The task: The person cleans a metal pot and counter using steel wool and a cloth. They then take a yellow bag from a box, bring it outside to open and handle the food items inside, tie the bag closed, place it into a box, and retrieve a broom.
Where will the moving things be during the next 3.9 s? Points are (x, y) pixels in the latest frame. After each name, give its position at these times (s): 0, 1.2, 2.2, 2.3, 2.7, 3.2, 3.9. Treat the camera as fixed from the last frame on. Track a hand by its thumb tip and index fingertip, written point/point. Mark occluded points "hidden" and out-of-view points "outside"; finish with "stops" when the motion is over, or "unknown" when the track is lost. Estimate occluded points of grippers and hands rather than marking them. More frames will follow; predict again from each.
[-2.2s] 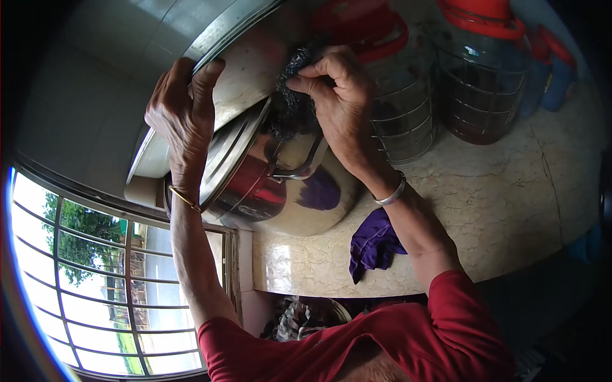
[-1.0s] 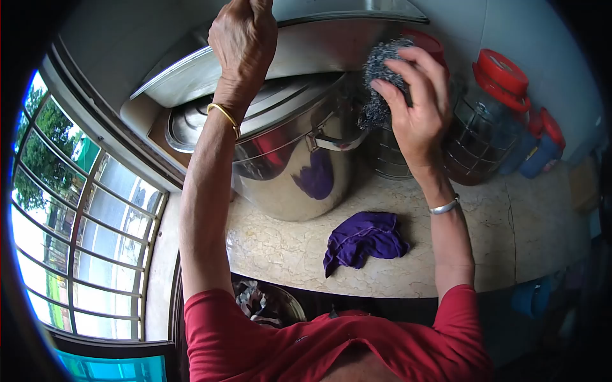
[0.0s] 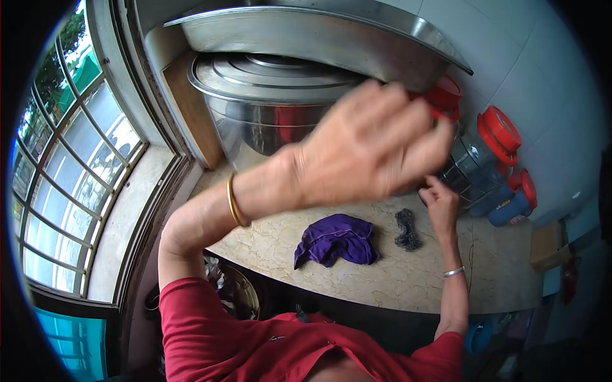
purple cloth: (336, 241) (169, 78) (192, 60) (186, 56) (201, 84) (204, 56) (391, 138)
rectangular metal tray: (320, 38) (262, 34) (272, 36) (277, 35) (278, 28) (284, 36) (313, 34)
left hand: (417, 146)/(430, 130) (189, 29)/(182, 37) (212, 42)/(194, 33) (204, 40)/(187, 31) (270, 64)/(262, 56) (198, 34)/(195, 37) (440, 150)/(441, 140)
right hand: (424, 192)/(428, 176) (403, 38)/(420, 43) (405, 38)/(422, 43) (405, 37)/(423, 42) (403, 36)/(422, 43) (401, 36)/(418, 40) (418, 29)/(424, 43)

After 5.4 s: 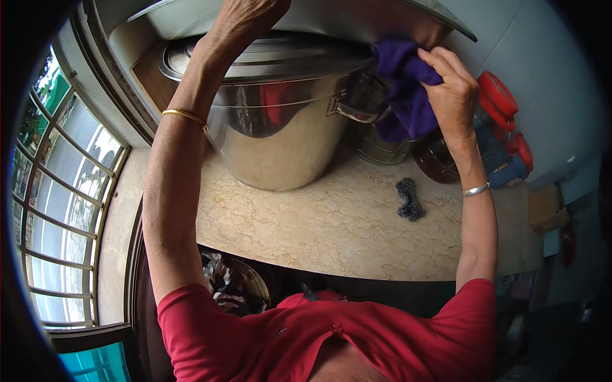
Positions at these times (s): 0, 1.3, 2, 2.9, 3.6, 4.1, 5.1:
steel wool scrubber: (408, 200) (408, 200) (407, 197) (308, 30) outside (348, 5) (320, 4)
purple cloth: (405, 88) (464, 183) (435, 224) stops
rectangular metal tray: (316, 17) (319, 6) (327, 8) (315, 3) (358, 11) outside (349, 12)
left hand: outside outside (399, 216)/(414, 213) (288, 61)/(288, 33) outside/(325, 12) outside outside
right hand: (425, 72)/(424, 52) (470, 169)/(472, 157) (438, 29)/outside (428, 6)/(423, 1) (429, 10)/(433, 16) stops

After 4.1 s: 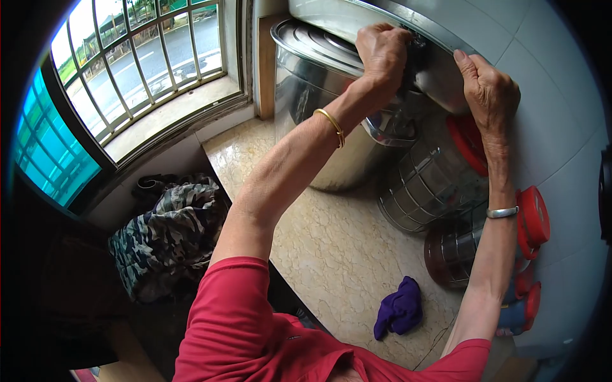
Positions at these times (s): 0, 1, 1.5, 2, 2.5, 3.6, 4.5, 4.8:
steel wool scrubber: (414, 50) (397, 43) (302, 10) (312, 9) (284, 15) hidden hidden (432, 94)
rectangular metal tray: (402, 33) (394, 42) (370, 36) (362, 26) (354, 24) (395, 42) (427, 78) (409, 64)
left hand: (406, 34)/(402, 37) (384, 20)/(379, 25) outside outside/(304, 8) outside (384, 51)/(375, 56) (423, 80)/(416, 85) (442, 126)/(438, 124)
right hand: (455, 52)/(470, 71) (458, 50)/(468, 70) (459, 50)/(469, 70) (465, 52)/(474, 73) (468, 56)/(476, 78) (469, 50)/(467, 55) (471, 58)/(467, 57) (472, 59)/(467, 63)

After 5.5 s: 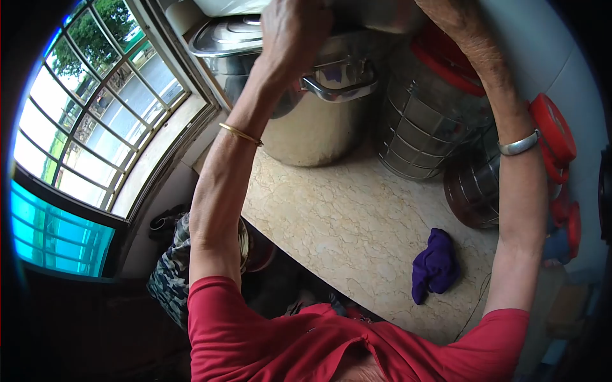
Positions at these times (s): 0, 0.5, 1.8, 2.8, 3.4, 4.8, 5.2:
steel wool scrubber: (368, 48) (371, 65) (346, 198) stops
purple cloth: (434, 265) (434, 265) (139, 42) (418, 37) (417, 188) (436, 32) (389, 138)
rectangular metal tray: (344, 11) outside outside outside outside outside outside
left hand: (325, 12)/(320, 22) (403, 113)/(402, 112) (139, 42)/(135, 27) (429, 84)/(430, 61) (421, 175)/(419, 161) outside (289, 106)/(288, 93)
right hand: outside outside outside outside (420, 193)/(441, 154) (457, 14)/(471, 10) (378, 142)/(393, 115)

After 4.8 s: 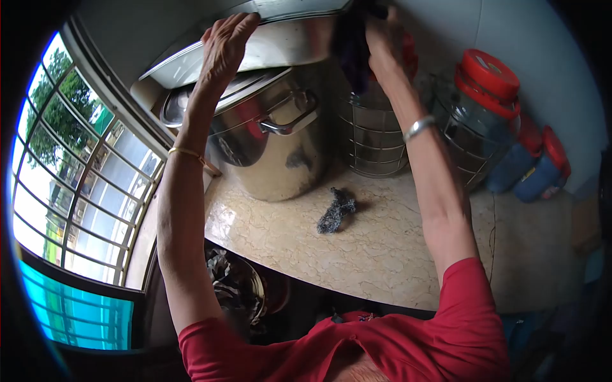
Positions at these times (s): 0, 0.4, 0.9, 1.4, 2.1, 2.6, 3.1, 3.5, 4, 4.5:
steel wool scrubber: (336, 211) (336, 211) (339, 194) (246, 94) (272, 34) (198, 80) (241, 66) (190, 76) (274, 170) (280, 183)
purple cloth: (354, 43) (349, 146) (371, 234) stops
rectangular metal tray: (263, 43) (215, 68) (215, 68) (220, 61) (230, 58) (253, 53) (246, 53) (237, 57) (223, 59) (225, 56)
left hand: (253, 28)/(258, 17) (255, 149)/(251, 139) (345, 212)/(344, 200) (255, 108)/(243, 96) (272, 36)/(269, 29) (192, 52)/(191, 61) (224, 62)/(216, 76) (190, 71)/(182, 82) (298, 187)/(292, 183) (299, 203)/(293, 191)
right hand: (362, 22)/(373, 12) (332, 153)/(337, 128) (296, 6)/outside outside/(301, 6) outside/(306, 4) stops

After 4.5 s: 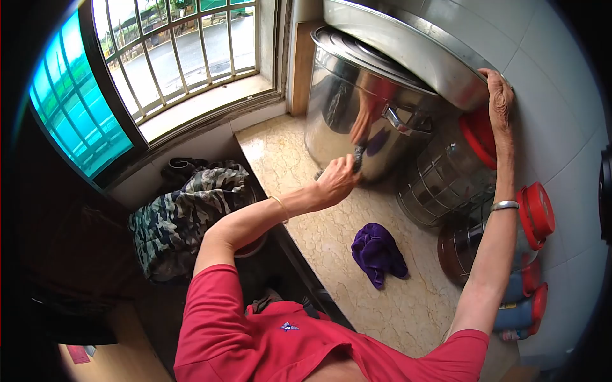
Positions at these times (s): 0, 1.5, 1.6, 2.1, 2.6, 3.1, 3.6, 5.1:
steel wool scrubber: (355, 159) (316, 193) (316, 193) (316, 193) (316, 193) (316, 193) (316, 193) (327, 192)
purple cloth: (378, 253) (401, 49) (434, 70) (443, 112) (378, 45) (435, 213) (397, 243) (427, 328)
rectangular metal tray: (411, 48) (414, 48) (411, 42) (414, 47) (424, 55) (409, 44) (419, 51) (419, 51)
left hand: (357, 184)/(361, 172) (432, 67)/(416, 45) (461, 99)/(450, 76) (440, 96)/(444, 88) (396, 48)/(382, 40) (436, 209)/(441, 199) (389, 245)/(402, 224) (316, 195)/(320, 184)
right hand: (493, 72)/(481, 70) (493, 70)/(482, 70) (493, 70)/(481, 69) (492, 72)/(479, 69) (492, 72)/(479, 69) (491, 72)/(491, 62) (401, 246)/(409, 228) (415, 347)/(427, 338)

